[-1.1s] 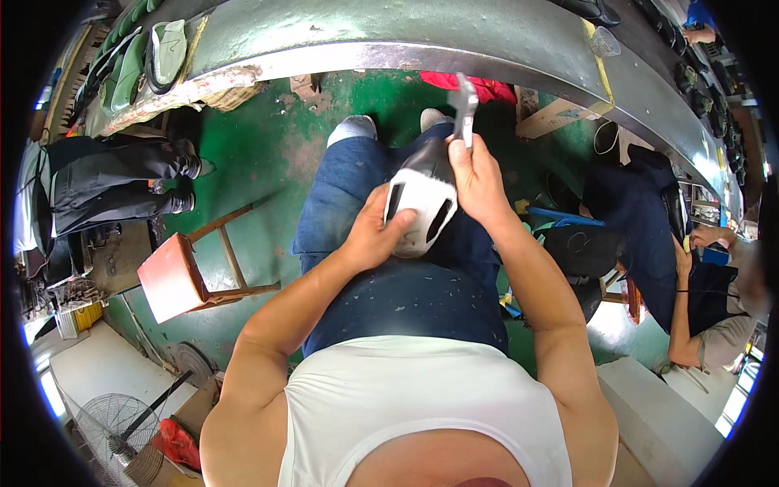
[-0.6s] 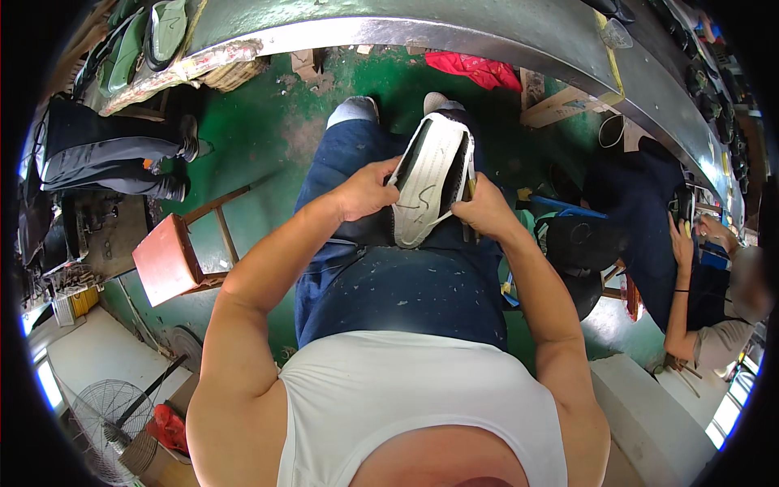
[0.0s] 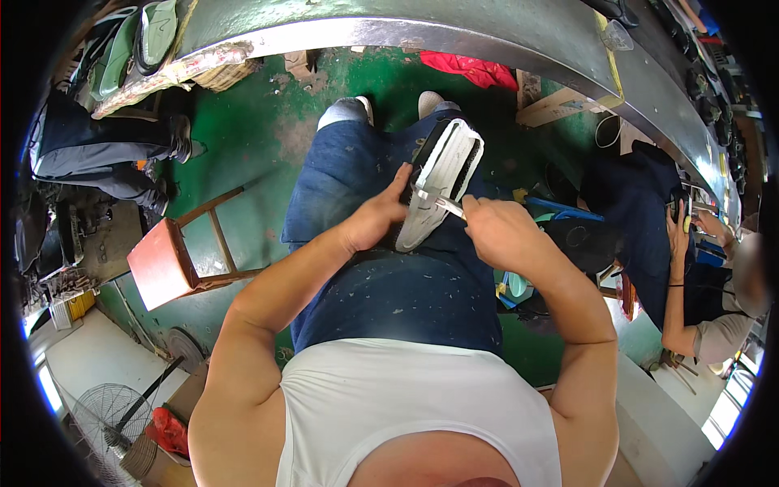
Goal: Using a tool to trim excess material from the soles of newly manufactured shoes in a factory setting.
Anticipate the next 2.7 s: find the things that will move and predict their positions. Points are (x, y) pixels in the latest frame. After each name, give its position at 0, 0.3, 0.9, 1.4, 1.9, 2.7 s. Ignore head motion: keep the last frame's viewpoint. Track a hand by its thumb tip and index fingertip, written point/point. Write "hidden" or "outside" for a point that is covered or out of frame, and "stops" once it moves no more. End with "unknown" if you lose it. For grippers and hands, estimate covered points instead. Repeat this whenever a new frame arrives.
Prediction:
black shoe with white sole: (439, 183) (427, 174) (425, 172) (426, 170) (432, 143) (430, 182)
metal pliers: (447, 205) (432, 211) (469, 150) (436, 179) (489, 190) (453, 180)
left hand: (409, 198)/(407, 163) (394, 160)/(400, 161) (419, 183)/(429, 149) (406, 199)/(390, 159) (434, 142)/(418, 78) (419, 164)/(405, 175)
right hand: (469, 226)/(471, 204) (442, 234)/(447, 215) (468, 185)/(474, 190) (442, 196)/(453, 194) (476, 210)/(475, 201) (456, 209)/(456, 208)

